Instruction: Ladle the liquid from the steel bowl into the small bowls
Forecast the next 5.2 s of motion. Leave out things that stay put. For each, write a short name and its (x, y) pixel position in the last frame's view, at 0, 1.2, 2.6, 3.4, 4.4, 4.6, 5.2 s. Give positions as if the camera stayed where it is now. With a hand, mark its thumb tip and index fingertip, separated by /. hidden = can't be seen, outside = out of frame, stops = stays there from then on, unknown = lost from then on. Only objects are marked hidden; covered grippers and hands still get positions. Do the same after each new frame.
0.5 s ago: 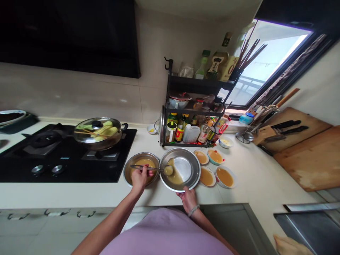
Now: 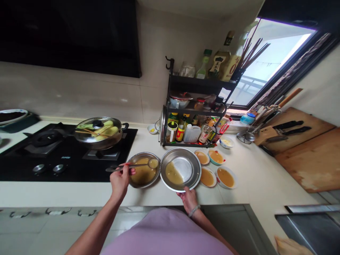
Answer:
steel ladle with black handle: (134, 166) (160, 170) (137, 170) (158, 170) (133, 170) (136, 170) (161, 172)
left hand: (128, 165)/(131, 165) (154, 166)/(157, 167) (137, 173)/(139, 168) (152, 166)/(155, 167) (130, 173)/(133, 169) (136, 175)/(138, 170) (158, 170)/(161, 171)

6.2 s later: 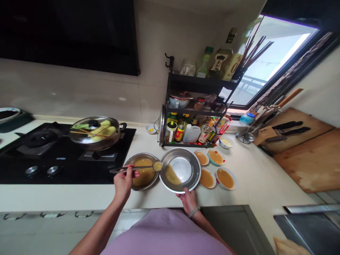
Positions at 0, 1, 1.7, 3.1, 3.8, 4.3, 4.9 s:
steel ladle with black handle: (138, 168) (156, 174) (154, 171) (143, 167) (161, 165) (143, 154) (126, 174)
large steel bowl: (180, 171) (180, 170) (180, 170) (186, 163) (187, 162) (195, 156) (190, 160)
left hand: (132, 166)/(134, 165) (156, 176)/(159, 174) (149, 167)/(151, 169) (141, 170)/(144, 166) (155, 160)/(158, 162) (137, 150)/(139, 151) (127, 175)/(130, 172)
right hand: (182, 186)/(182, 187) (181, 186)/(182, 186) (182, 186)/(183, 186) (186, 180)/(187, 179) (188, 179)/(189, 178) (197, 171)/(199, 172) (192, 176)/(193, 176)

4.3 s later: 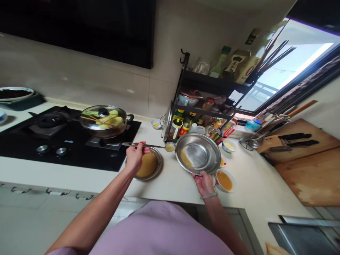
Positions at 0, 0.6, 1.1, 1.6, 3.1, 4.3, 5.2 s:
steel ladle with black handle: (149, 146) (131, 163) (161, 161) (163, 164) (160, 165) (128, 161) (165, 162)
large steel bowl: (198, 154) (192, 158) (185, 160) (188, 162) (185, 161) (186, 160) (183, 158)
left hand: (143, 142)/(145, 142) (132, 164)/(134, 161) (161, 161)/(164, 160) (157, 157)/(160, 159) (161, 168)/(165, 165) (126, 161)/(128, 160) (165, 165)/(168, 162)
right hand: (198, 170)/(200, 170) (193, 173)/(194, 174) (187, 176)/(188, 175) (189, 179)/(190, 178) (186, 178)/(187, 177) (188, 175)/(189, 175) (185, 177)/(184, 176)

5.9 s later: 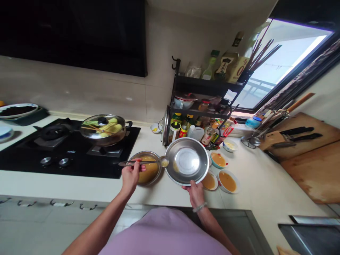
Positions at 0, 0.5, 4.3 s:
steel ladle with black handle: (144, 162) (137, 181) (153, 183)
large steel bowl: (187, 161) (187, 161) (152, 161)
beige wiping cloth: (287, 251) (287, 251) (180, 165)
left hand: (139, 160)/(141, 160) (132, 184)/(138, 178) (137, 176)/(135, 172)
right hand: (189, 179)/(189, 178) (189, 177)/(189, 176) (174, 165)/(178, 157)

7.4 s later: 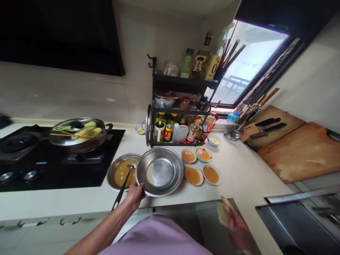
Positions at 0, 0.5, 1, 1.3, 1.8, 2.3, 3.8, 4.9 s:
steel ladle with black handle: (124, 186) (124, 186) (124, 186) (125, 174) (117, 176) (129, 171) (116, 180) (133, 175)
large steel bowl: (160, 171) (164, 169) (165, 167) stops
beige wiping cloth: (225, 212) (224, 202) (222, 190) (221, 182) (221, 182) (221, 182) (221, 182) hidden
left hand: (146, 184)/(145, 181) (154, 179)/(153, 176) (157, 175)/(155, 174) (128, 186)/(126, 183) (123, 191)/(124, 189) (110, 194)/(110, 195) (131, 187)/(133, 181) (142, 190)/(149, 178)

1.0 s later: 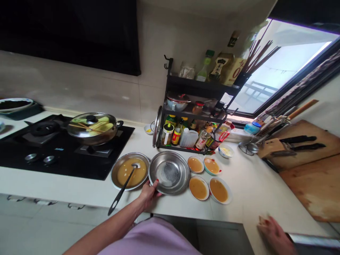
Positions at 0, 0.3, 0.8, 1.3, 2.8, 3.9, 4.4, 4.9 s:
steel ladle with black handle: (124, 187) (127, 181) (130, 179) (145, 172) (132, 183) (141, 179) (137, 180) (109, 171)
beige wiping cloth: (234, 225) (235, 215) (235, 215) (235, 215) (235, 215) hidden hidden hidden
left hand: (159, 180)/(157, 179) (129, 188)/(127, 183) (122, 193)/(124, 191) (111, 192)/(111, 192) (131, 190)/(134, 183) (142, 194)/(151, 182) (140, 183)/(143, 184) (106, 172)/(107, 172)

